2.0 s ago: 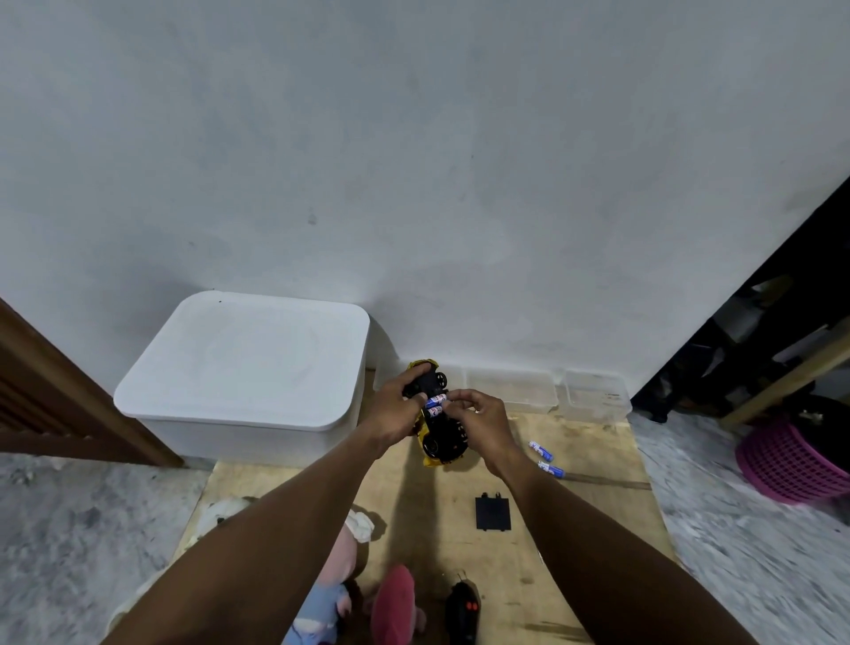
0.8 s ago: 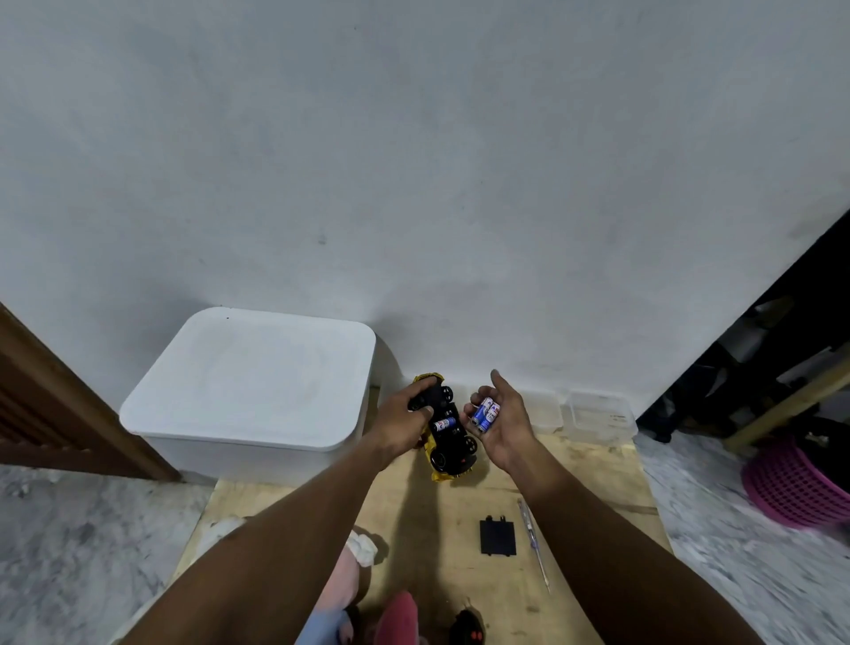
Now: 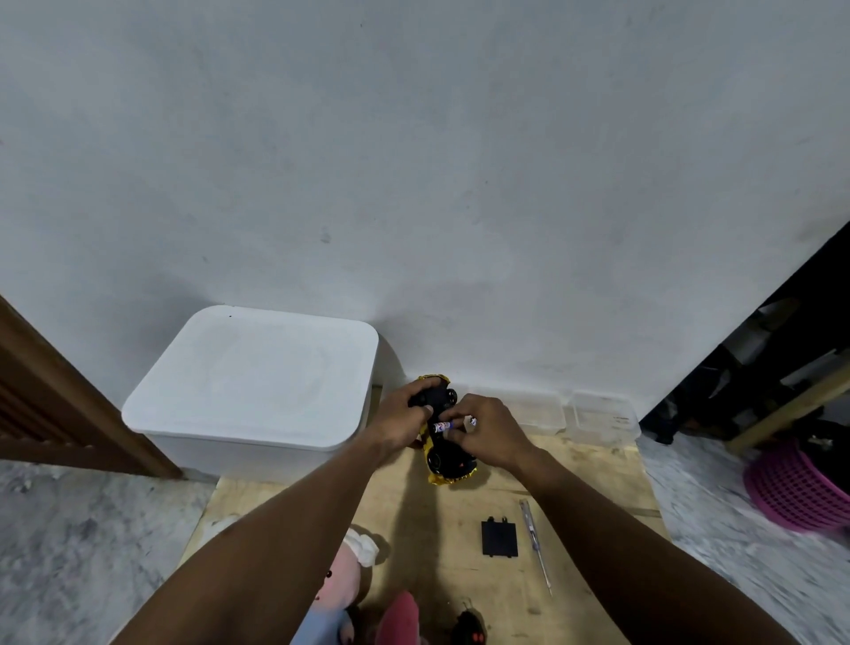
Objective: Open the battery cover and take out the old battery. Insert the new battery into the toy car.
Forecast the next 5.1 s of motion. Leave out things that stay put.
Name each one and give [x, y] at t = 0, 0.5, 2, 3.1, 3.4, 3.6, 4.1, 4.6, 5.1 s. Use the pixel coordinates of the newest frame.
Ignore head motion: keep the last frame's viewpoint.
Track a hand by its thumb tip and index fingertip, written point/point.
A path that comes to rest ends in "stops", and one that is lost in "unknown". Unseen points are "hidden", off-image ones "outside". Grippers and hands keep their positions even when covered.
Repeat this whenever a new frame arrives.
yellow and black toy car: [444, 431] [446, 428] [436, 505] hidden hidden hidden hidden hidden hidden
pair of blue and white batteries: [469, 423] [474, 413] hidden hidden hidden hidden hidden hidden [598, 432]
blue and white battery: [444, 427] [448, 400] hidden hidden hidden hidden hidden hidden hidden
small clear plastic box lid: [602, 414] [602, 414] [602, 414] [610, 403] [606, 404] [609, 404] [617, 397] [620, 387] [619, 389]
left hand: [424, 411]/[445, 381] [424, 408]/[444, 377] [425, 475]/[425, 448] [595, 425]/[591, 407] [589, 435]/[589, 407] [589, 435]/[593, 403] [608, 405]/[597, 392] [599, 388]/[596, 384] [601, 391]/[600, 385]
right hand: [446, 433]/[439, 418] [450, 406]/[449, 403] [492, 435]/[501, 450] [600, 432]/[609, 410] [605, 439]/[605, 412] [613, 432]/[612, 412] [626, 409]/[629, 398] [590, 422]/[592, 423] [604, 417]/[595, 415]

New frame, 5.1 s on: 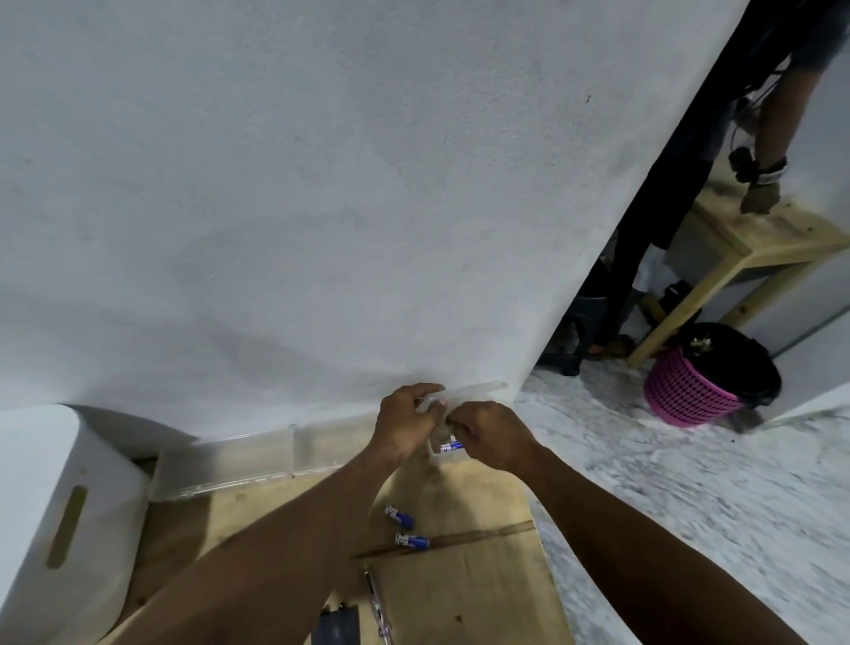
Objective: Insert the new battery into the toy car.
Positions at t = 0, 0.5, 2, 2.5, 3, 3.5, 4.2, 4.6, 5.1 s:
yellow and black toy car: hidden [225, 562] [237, 628] [237, 619] [181, 494] [75, 477] [52, 489] [66, 489] [70, 487]
blue and white battery: [400, 517] [400, 517] [400, 517] [394, 513] [351, 529] hidden hidden hidden hidden
blue and white battery: [413, 541] [413, 541] [414, 532] [388, 534] [359, 535] hidden hidden hidden hidden
blue and white battery: outside outside outside outside outside outside outside outside [190, 632]
small clear plastic box lid: [462, 394] [454, 432] stops
left hand: [443, 401]/[444, 389] [440, 457]/[442, 425] [226, 599]/[219, 573] [225, 583]/[227, 560] [150, 462]/[150, 445] [22, 442]/[33, 425] [6, 455]/[15, 438] [20, 456]/[30, 440] [24, 450]/[30, 433]
right hand: [456, 427]/[449, 424] [464, 459]/[463, 431] [404, 550]/[395, 523] [387, 531]/[390, 512] [338, 527]/[325, 530] outside outside outside [169, 617]/outside

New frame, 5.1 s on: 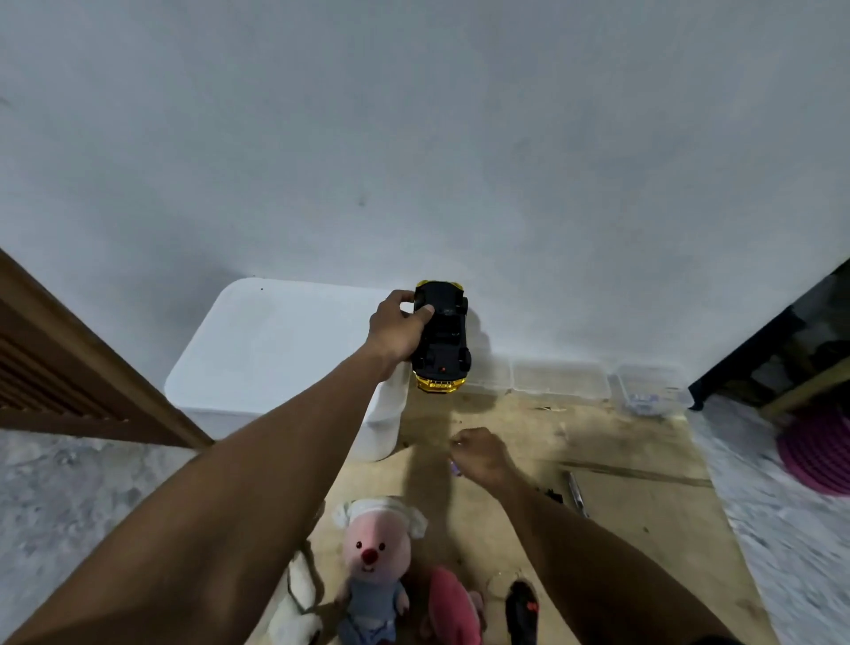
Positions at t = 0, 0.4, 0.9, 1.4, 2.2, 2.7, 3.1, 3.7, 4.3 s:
yellow and black toy car: [441, 335] [453, 344] [477, 354] [475, 350] [482, 357] [479, 361] [479, 364] [484, 370] [482, 372]
blue and white battery: hidden hidden [535, 322] [514, 334] [526, 343] [528, 354] [515, 353] [494, 349] hidden
blue and white battery: [456, 467] [508, 371] [491, 333] [471, 332] [480, 340] [477, 345] [477, 347] [473, 348] hidden
left hand: [427, 304]/[419, 298] [438, 314]/[429, 306] [455, 327]/[458, 307] [452, 324]/[456, 304] [459, 329]/[462, 307] [456, 333]/[458, 312] [456, 336]/[458, 314] [458, 339]/[466, 313] [457, 342]/[462, 321]
right hand: [449, 449]/[450, 467] [510, 357]/[509, 356] [493, 313]/[515, 327] [485, 319]/[493, 330] [530, 333]/[507, 334] [504, 339]/[502, 340] [491, 319]/[494, 326] [472, 361]/[473, 344] [476, 364]/[468, 356]

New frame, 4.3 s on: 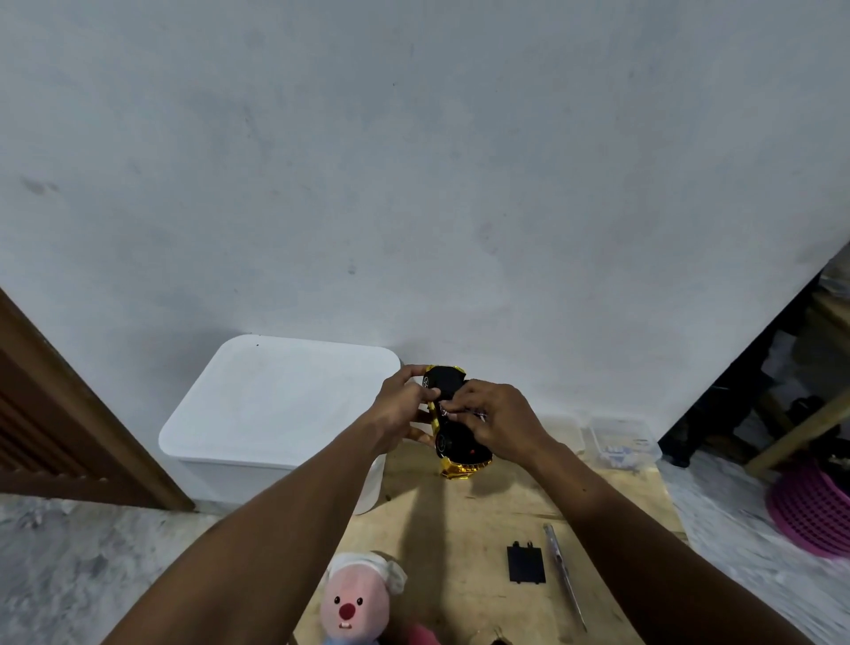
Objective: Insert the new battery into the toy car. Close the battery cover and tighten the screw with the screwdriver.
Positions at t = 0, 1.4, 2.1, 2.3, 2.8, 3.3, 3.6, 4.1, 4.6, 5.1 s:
yellow and black toy car: [457, 422] [461, 402] [466, 449] [463, 460] [460, 464] [456, 438] [463, 425] [463, 427] [464, 428] [466, 436]
black battery cover: [526, 564] [526, 564] [527, 562] [527, 559] [520, 527] [507, 418] [474, 413] [465, 422] [468, 425] [469, 434]
blue and white battery: hidden [461, 394] [466, 442] [463, 453] [460, 457] [456, 432] hidden hidden hidden hidden
blue and white battery: hidden [464, 403] [467, 452] [464, 462] [461, 467] [458, 442] hidden hidden hidden hidden
blue and white battery: hidden [460, 384] [465, 433] [462, 444] [458, 448] [455, 423] hidden hidden hidden hidden
left hand: [434, 393]/[439, 374] [440, 380]/[437, 360] [449, 430]/[448, 404] [447, 440]/[449, 416] [444, 445]/[443, 418] [439, 408]/[439, 389] [442, 402]/[448, 377] [439, 404]/[447, 379] [441, 408]/[449, 380] [444, 417]/[454, 387]
right hand: [451, 414]/[443, 407] [470, 394]/[480, 395] [520, 568]/[523, 526] [522, 578]/[522, 531] [520, 521]/[522, 516] [516, 406]/[507, 399] [482, 400]/[471, 395] [471, 408]/[461, 396] [473, 408]/[476, 398] [477, 410]/[479, 412]

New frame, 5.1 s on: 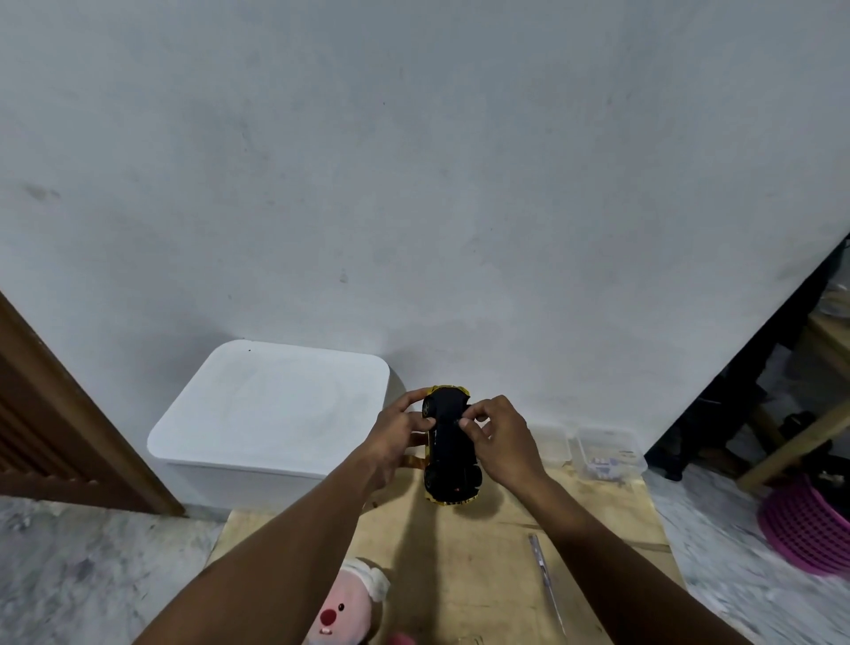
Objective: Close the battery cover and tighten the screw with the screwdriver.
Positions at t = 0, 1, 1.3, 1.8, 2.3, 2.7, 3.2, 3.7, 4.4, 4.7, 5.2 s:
clear-handled screwdriver: [546, 579] [546, 579] [546, 579] [546, 579] [546, 579] [527, 513] [488, 347] [471, 356] [463, 359] [460, 359] [448, 353]
left hand: [430, 425]/[441, 395] [446, 431]/[444, 394] [449, 430]/[441, 395] [447, 429]/[440, 396] [434, 425]/[454, 413] [446, 424]/[456, 422] [455, 424]/[461, 423] [453, 420]/[458, 419] [453, 415]/[456, 412] stops
right hand: [462, 419]/[464, 420] [462, 419]/[461, 416] [460, 422]/[462, 420] [454, 423]/[458, 420] [523, 532]/[529, 517] [525, 511]/[525, 487] [497, 365]/[510, 320] [484, 375]/[486, 325] [474, 383]/[471, 337] [473, 383]/[472, 343] [468, 384]/[471, 347]

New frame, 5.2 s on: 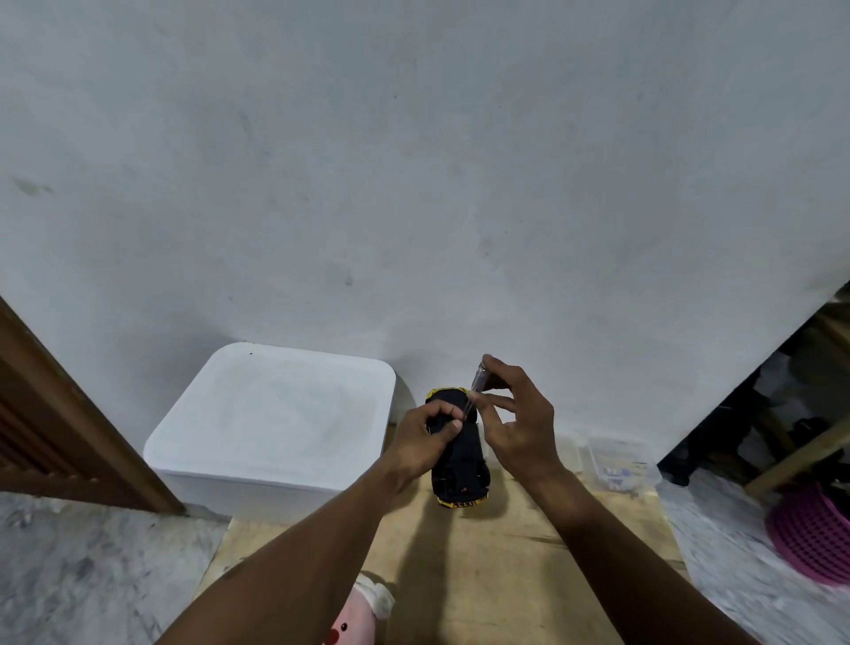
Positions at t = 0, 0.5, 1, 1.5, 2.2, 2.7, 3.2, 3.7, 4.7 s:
yellow and black toy car: [457, 448] [452, 445] [452, 445] [442, 441] [439, 446] [435, 438] stops
black battery cover: [460, 444] [455, 441] [454, 440] [444, 436] [442, 440] [436, 433] [434, 427] [444, 431] [439, 433]
clear-handled screwdriver: [475, 390] [477, 389] [484, 383] [482, 382] [468, 398] [443, 414] [480, 396] [476, 393] [468, 403]
left hand: [458, 421]/[462, 421] [449, 421]/[458, 413] [445, 424]/[454, 403] [433, 421]/[443, 397] [433, 423]/[443, 398] [429, 414]/[440, 386] [421, 408]/[442, 398] [445, 410]/[446, 402] [442, 412]/[441, 405]
right hand: [479, 396]/[484, 358] [488, 393]/[495, 364] [488, 389]/[503, 358] [492, 382]/[508, 357] [482, 385]/[494, 357] [450, 385]/[478, 361] [496, 372]/[530, 334] [488, 367]/[518, 329] [482, 370]/[503, 334]

